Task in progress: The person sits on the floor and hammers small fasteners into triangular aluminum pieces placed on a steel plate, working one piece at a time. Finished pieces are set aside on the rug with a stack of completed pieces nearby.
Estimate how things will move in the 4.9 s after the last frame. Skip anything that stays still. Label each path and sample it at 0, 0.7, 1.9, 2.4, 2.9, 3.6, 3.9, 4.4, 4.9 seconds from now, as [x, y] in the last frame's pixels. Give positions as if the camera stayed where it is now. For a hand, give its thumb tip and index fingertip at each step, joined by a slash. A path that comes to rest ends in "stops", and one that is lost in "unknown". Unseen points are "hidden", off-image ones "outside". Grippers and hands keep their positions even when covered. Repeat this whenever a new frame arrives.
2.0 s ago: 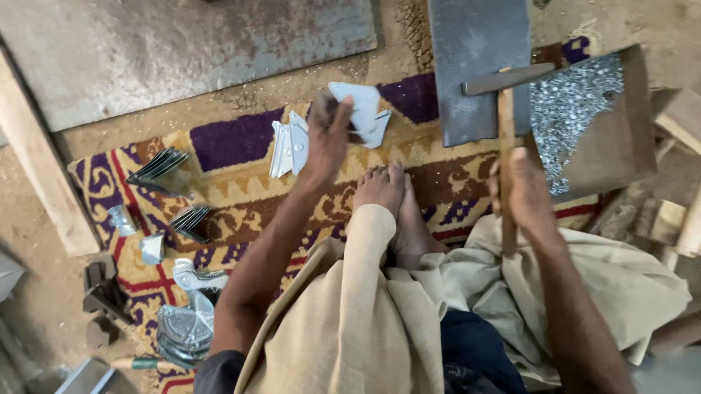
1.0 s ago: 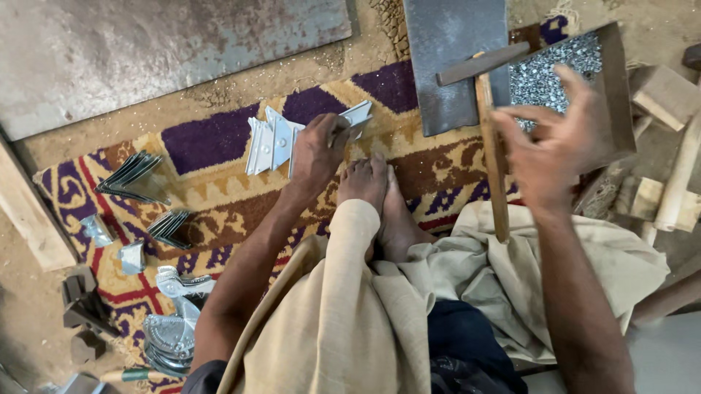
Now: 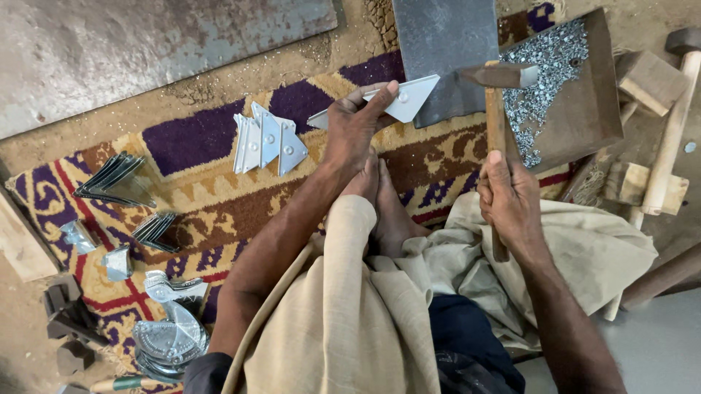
wooden-handled cross-peen hammer: [496, 137] [483, 133] [483, 124] [486, 107] [486, 107] [486, 107] [499, 113] [495, 138] [463, 133]
triangular aluminum corner piece: [406, 97] [406, 98] [404, 92] [382, 100] [378, 110] [394, 85] [405, 83] stops
left hand: [388, 88]/[393, 87] [394, 88]/[394, 87] [391, 81]/[392, 80] [374, 95]/[368, 84] [380, 89]/[380, 83] [386, 67]/[386, 65] [396, 62]/[395, 68] stops
right hand: [496, 155]/[487, 180] [489, 163]/[484, 178] [482, 149]/[471, 177] [500, 66]/[512, 68] [535, 100]/[576, 74] [465, 114]/[519, 80] [491, 143]/[495, 157] [495, 164]/[482, 181] [477, 158]/[476, 165]

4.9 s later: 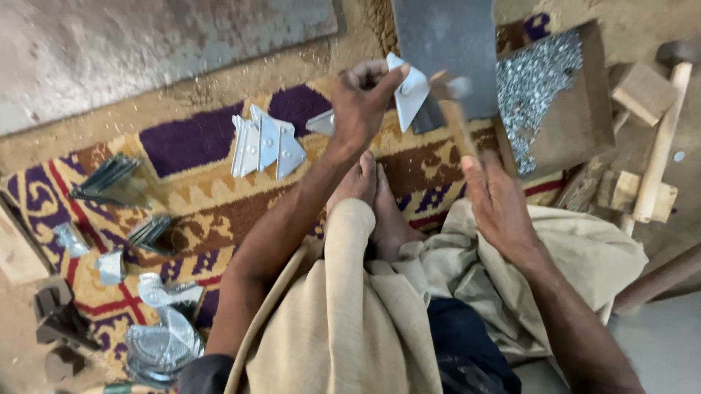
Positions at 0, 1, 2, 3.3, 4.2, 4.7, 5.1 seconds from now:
wooden-handled cross-peen hammer: [463, 140] [474, 134] [482, 121] [480, 142] [479, 141] [478, 134] [496, 123]
triangular aluminum corner piece: [409, 91] [406, 86] [366, 77] [403, 62] stops
left hand: [401, 70]/[399, 73] [391, 61]/[388, 68] [359, 72]/[366, 65] [395, 63]/[390, 64] [395, 63]/[388, 65] [398, 64]/[392, 61] [397, 59]/[389, 67]
right hand: [476, 166]/[475, 171] [471, 158]/[461, 187] [525, 102]/[575, 75] [484, 170]/[475, 190] [485, 165]/[477, 167] [476, 159]/[476, 178] [483, 153]/[493, 153]

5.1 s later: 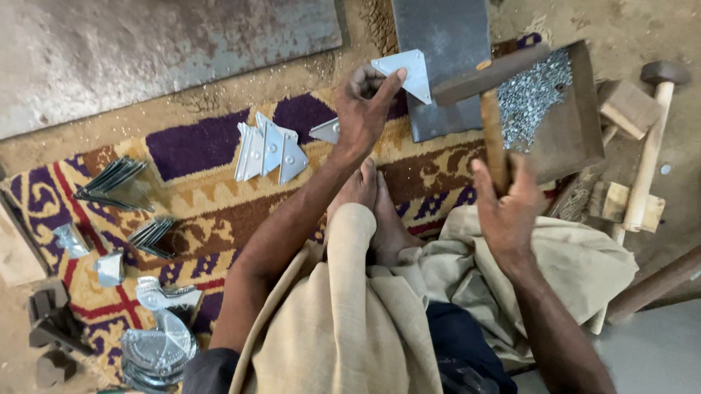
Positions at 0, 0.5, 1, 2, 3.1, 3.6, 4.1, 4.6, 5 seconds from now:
wooden-handled cross-peen hammer: [493, 134] [477, 139] [466, 137] [468, 139] [468, 139] [468, 139] [488, 146] [499, 148] [492, 156]
triangular aluminum corner piece: [406, 72] [408, 67] [318, 98] [262, 167] stops
triangular aluminum corner piece: [326, 131] [326, 131] [326, 131] [342, 131] [350, 123] [387, 116] [408, 114] stops
left hand: [399, 72]/[392, 80] [401, 70]/[393, 75] [315, 90]/[311, 93] [348, 143]/[339, 116] [335, 112]/[328, 103] [373, 110]/[374, 108] [399, 106]/[397, 105] stops
right hand: [480, 161]/[490, 162] [489, 167]/[482, 179] [482, 159]/[459, 182] [521, 148]/[526, 153] [450, 104]/[481, 72] [458, 154]/[490, 143] [484, 169]/[481, 188] [497, 176]/[487, 195] [489, 176]/[481, 187]

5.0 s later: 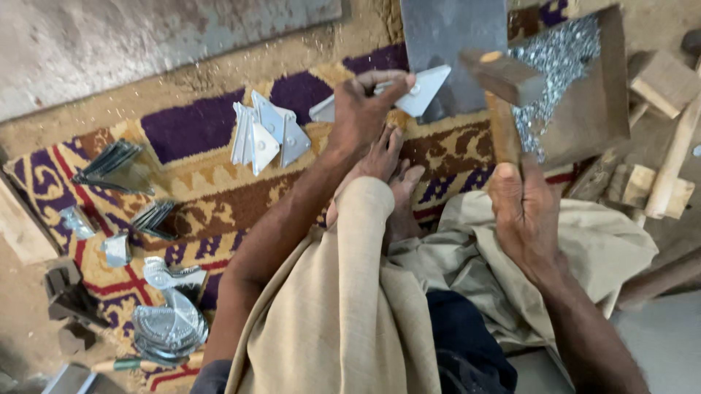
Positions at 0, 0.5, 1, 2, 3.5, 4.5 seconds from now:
wooden-handled cross-peen hammer: [505, 137] [491, 119] [484, 114] [490, 109] [505, 134] [547, 106]
triangular aluminum corner piece: [417, 91] [417, 81] [417, 79] [382, 95] [413, 79] [413, 67]
left hand: [407, 81]/[405, 80] [406, 67]/[404, 66] [407, 65]/[405, 64] [381, 70]/[383, 62] [405, 55]/[400, 57] [404, 39]/[399, 43]
right hand: [499, 159]/[491, 171] [474, 147]/[484, 157] [486, 141]/[490, 151] [544, 88]/[549, 88] [505, 158]/[492, 174] [529, 151]/[510, 148]

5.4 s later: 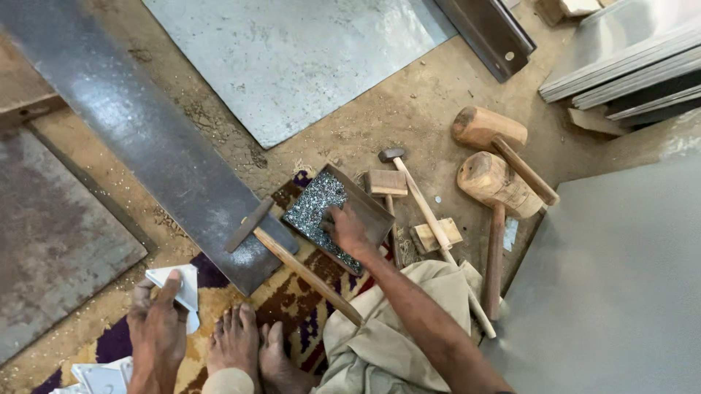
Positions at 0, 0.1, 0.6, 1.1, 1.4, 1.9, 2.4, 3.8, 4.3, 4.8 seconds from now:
wooden-handled cross-peen hammer: [294, 263] [294, 263] [294, 263] [294, 263] [298, 251] [297, 272] [289, 280] [281, 269] [289, 259] [289, 259]
triangular aluminum corner piece: [177, 286] [176, 286] [177, 274] [181, 270] [203, 258] [205, 258] [205, 258] [199, 252] [128, 358] outside
triangular aluminum corner piece: [193, 322] [193, 322] [193, 322] [193, 322] [193, 322] [193, 322] [193, 322] [193, 322] [193, 322] [177, 318]
left hand: [173, 276]/[167, 272] [173, 276]/[167, 272] [172, 271]/[178, 270] [180, 270]/[183, 272] [202, 259]/[202, 261] [206, 259]/[205, 263] [209, 258]/[207, 264] [201, 250]/[199, 258] [128, 355]/[126, 353] [195, 331]/[160, 314]
right hand: [313, 214]/[319, 211] [322, 222]/[321, 220] [312, 232]/[323, 201] [264, 270]/[284, 232] [307, 276]/[319, 281] [309, 293]/[320, 309] [302, 297]/[310, 297] [303, 290]/[316, 297] [316, 253]/[332, 278] [340, 245]/[343, 243]

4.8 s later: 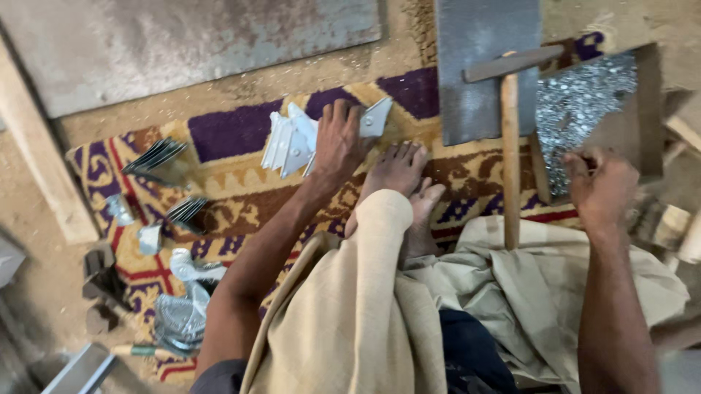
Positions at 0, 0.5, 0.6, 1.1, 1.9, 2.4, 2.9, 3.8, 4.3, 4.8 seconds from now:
wooden-handled cross-peen hammer: [510, 137] [510, 137] [510, 137] [510, 137] [537, 149] [531, 162] [509, 145] [516, 149] [517, 137] [517, 137]
triangular aluminum corner piece: [372, 119] [379, 113] [384, 107] [422, 111] [446, 112] [446, 113] [447, 113] [443, 109] [420, 104] [420, 116]
left hand: [376, 141]/[361, 106] [368, 112]/[365, 103] [372, 107]/[370, 98] [405, 106]/[404, 103] [432, 102]/[431, 102] [433, 101]/[430, 102] [434, 100]/[431, 100] [430, 94]/[429, 97] [415, 98]/[415, 88] [419, 94]/[421, 92]
right hand: [567, 157]/[571, 157] [573, 143]/[619, 123] [559, 131]/[611, 109] [487, 142]/[544, 113] [534, 190]/[519, 208] [523, 181]/[517, 191] [513, 177]/[509, 193] [517, 170]/[505, 201] [553, 145]/[555, 134] [576, 156]/[603, 134]

